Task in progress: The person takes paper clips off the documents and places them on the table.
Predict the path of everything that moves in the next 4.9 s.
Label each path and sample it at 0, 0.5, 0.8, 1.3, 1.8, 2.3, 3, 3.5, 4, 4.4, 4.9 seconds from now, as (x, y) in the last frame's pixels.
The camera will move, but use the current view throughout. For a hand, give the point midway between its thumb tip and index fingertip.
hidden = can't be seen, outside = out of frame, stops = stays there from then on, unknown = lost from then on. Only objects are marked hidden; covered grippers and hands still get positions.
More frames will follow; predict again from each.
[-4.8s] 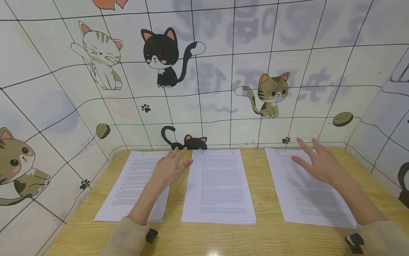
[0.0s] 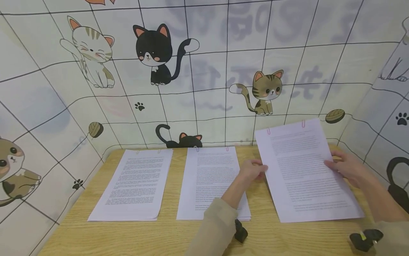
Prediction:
stack of printed white pages: (300, 171) (292, 166) (283, 163) (270, 162) (253, 162) (235, 164) (218, 168) (217, 170) (218, 177) (218, 182) (219, 184)
pink paper clip: (304, 124) (296, 117) (288, 115) (278, 112) (265, 109) (250, 111) (239, 112) (241, 120) (250, 128) (257, 136) (260, 141)
pink paper clip: (268, 132) (260, 125) (252, 122) (240, 117) (227, 111) (211, 113) (197, 114) (198, 117) (206, 122) (213, 127) (216, 130)
left hand: (270, 167) (266, 162) (257, 158) (243, 154) (225, 153) (208, 157) (193, 160) (190, 162) (193, 164) (194, 167) (195, 168)
right hand: (329, 159) (319, 153) (309, 151) (295, 151) (282, 151) (266, 158) (252, 160) (254, 154) (261, 141) (266, 137) (267, 140)

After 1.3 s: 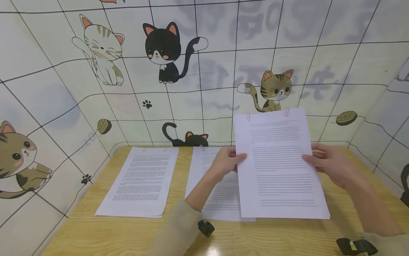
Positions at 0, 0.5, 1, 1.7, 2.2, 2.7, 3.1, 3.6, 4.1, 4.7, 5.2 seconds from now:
stack of printed white pages: (278, 164) (260, 163) (242, 164) (225, 168) (223, 170) (225, 177) (225, 182) (225, 184) (226, 184) (222, 177) (218, 170)
pink paper clip: (287, 112) (274, 109) (259, 110) (247, 112) (249, 119) (258, 128) (265, 137) (269, 141) (277, 138) (282, 137) (273, 150)
pink paper clip: (248, 117) (235, 111) (218, 112) (205, 113) (205, 116) (213, 121) (220, 126) (223, 129) (221, 129) (211, 121) (202, 117)
left hand: (250, 155) (232, 153) (215, 156) (199, 159) (197, 160) (199, 163) (200, 166) (201, 167) (201, 167) (196, 163) (191, 159)
right hand: (304, 153) (290, 153) (274, 159) (259, 161) (261, 154) (270, 142) (275, 138) (276, 140) (284, 135) (291, 134) (279, 147)

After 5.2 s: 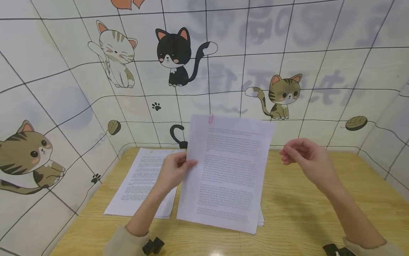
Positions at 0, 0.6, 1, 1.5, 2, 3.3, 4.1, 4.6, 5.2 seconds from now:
pink paper clip: (282, 153) (278, 168) (273, 182) (271, 196) (271, 206) stops
pink paper clip: (211, 119) (206, 116) (204, 115) (203, 116) (204, 116) (205, 116) (207, 117) (212, 121) (225, 130)
right hand: (288, 150) (280, 168) (275, 184) (273, 198) (273, 207) (277, 172) (271, 152) (261, 143) (252, 137)

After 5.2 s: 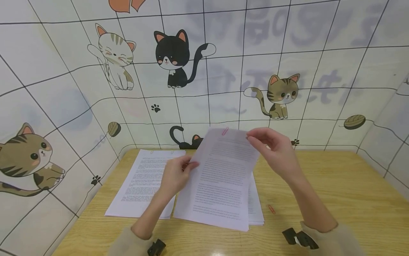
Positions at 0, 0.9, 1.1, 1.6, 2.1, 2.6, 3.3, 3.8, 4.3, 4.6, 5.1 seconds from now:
stack of printed white pages: (220, 178) (220, 185) (220, 185) (219, 187) (219, 187) (220, 183) (221, 177) (220, 172) stops
pink paper clip: (225, 132) (234, 140) (234, 141) (235, 142) (242, 136) (250, 133) (260, 143) (266, 155) (269, 172) (270, 180) (272, 193)
right hand: (252, 138) (242, 138) (242, 139) (242, 139) (250, 134) (257, 131) (265, 142) (270, 156) (271, 172) (272, 181) (274, 195)

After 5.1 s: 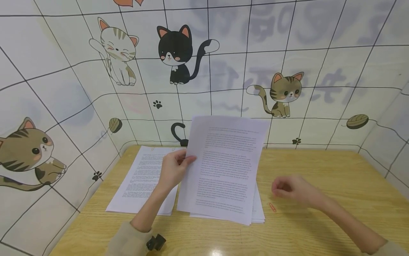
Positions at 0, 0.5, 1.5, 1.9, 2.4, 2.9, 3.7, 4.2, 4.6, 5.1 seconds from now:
stack of printed white pages: (223, 169) (223, 167) (224, 167) (225, 166) (225, 165) (226, 164) (236, 161) (245, 159) (258, 157) (276, 158)
pink paper clip: (274, 191) (272, 199) (274, 203) stops
left hand: (199, 157) (198, 157) (198, 156) (199, 157) (199, 157) (200, 156) (203, 161) (211, 166) (224, 164) (244, 162)
right hand: (276, 194) (273, 200) (277, 176) (275, 163) (263, 161) (261, 166) (270, 161) (280, 157) (292, 154) (312, 150)

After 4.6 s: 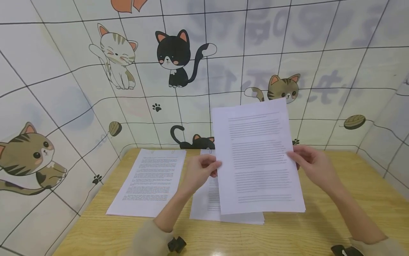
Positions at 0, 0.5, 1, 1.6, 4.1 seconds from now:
stack of printed white pages: (256, 158) (274, 158) (291, 163) (306, 169) (316, 188)
left hand: (223, 165) (242, 164) (259, 165) (275, 169) (284, 180)
right hand: (290, 154) (309, 151) (325, 151) (336, 156) unknown

